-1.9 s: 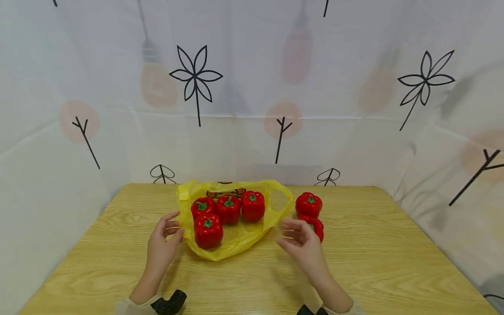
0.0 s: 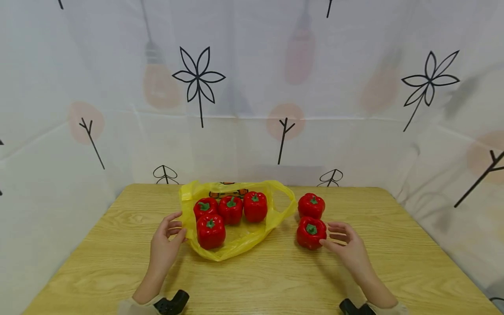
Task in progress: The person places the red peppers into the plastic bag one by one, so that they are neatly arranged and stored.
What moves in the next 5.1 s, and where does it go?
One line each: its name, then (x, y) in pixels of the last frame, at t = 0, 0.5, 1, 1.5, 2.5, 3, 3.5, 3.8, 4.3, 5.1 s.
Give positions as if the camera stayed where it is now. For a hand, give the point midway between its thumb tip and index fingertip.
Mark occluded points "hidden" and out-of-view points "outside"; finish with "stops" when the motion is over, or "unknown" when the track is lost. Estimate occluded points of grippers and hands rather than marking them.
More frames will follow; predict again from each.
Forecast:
red bell pepper: (311, 233) (311, 233) (311, 232) (311, 232) (307, 233) (303, 232) (295, 233) (288, 232) (277, 230) (257, 224)
right hand: (332, 231) (327, 233) (324, 232) (324, 232) (318, 232) (316, 231) (307, 230) (300, 230) (288, 229) (268, 222)

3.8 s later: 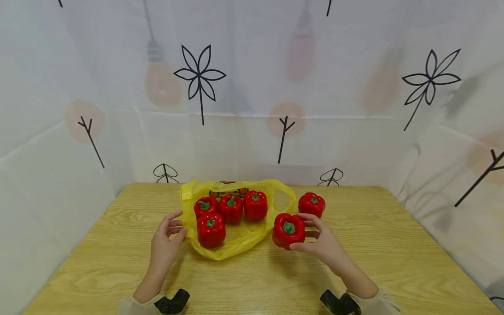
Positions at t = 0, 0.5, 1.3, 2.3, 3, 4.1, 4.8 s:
red bell pepper: (289, 231) (278, 229) (257, 223) (239, 222) (237, 227) stops
right hand: (301, 229) (288, 228) (269, 221) (249, 218) (247, 224) (257, 223) (271, 224)

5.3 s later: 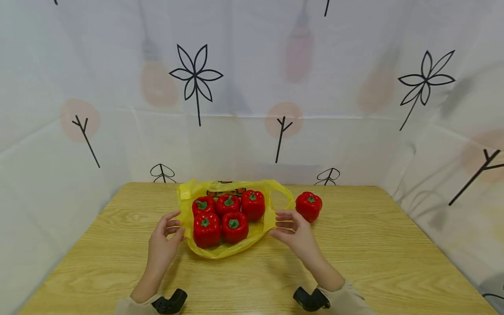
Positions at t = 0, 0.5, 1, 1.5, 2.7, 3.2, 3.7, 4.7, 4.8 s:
right hand: (281, 223) (291, 225) (305, 222) (314, 219) (331, 214) (326, 209) (323, 208) (328, 208) (328, 209)

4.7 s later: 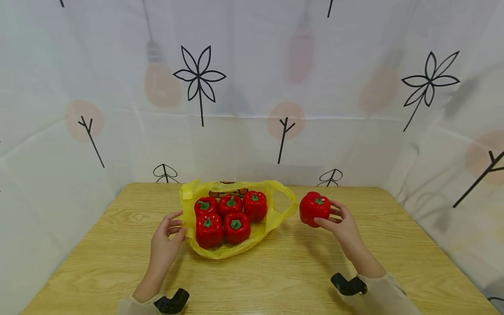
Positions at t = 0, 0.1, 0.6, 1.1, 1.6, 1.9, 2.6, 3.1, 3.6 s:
red bell pepper: (314, 209) (314, 210) (307, 212) (290, 214) (271, 212) (264, 210) (263, 220) (261, 218) (259, 219)
right hand: (331, 209) (331, 210) (323, 213) (305, 216) (284, 212) (277, 211) (275, 221) stops

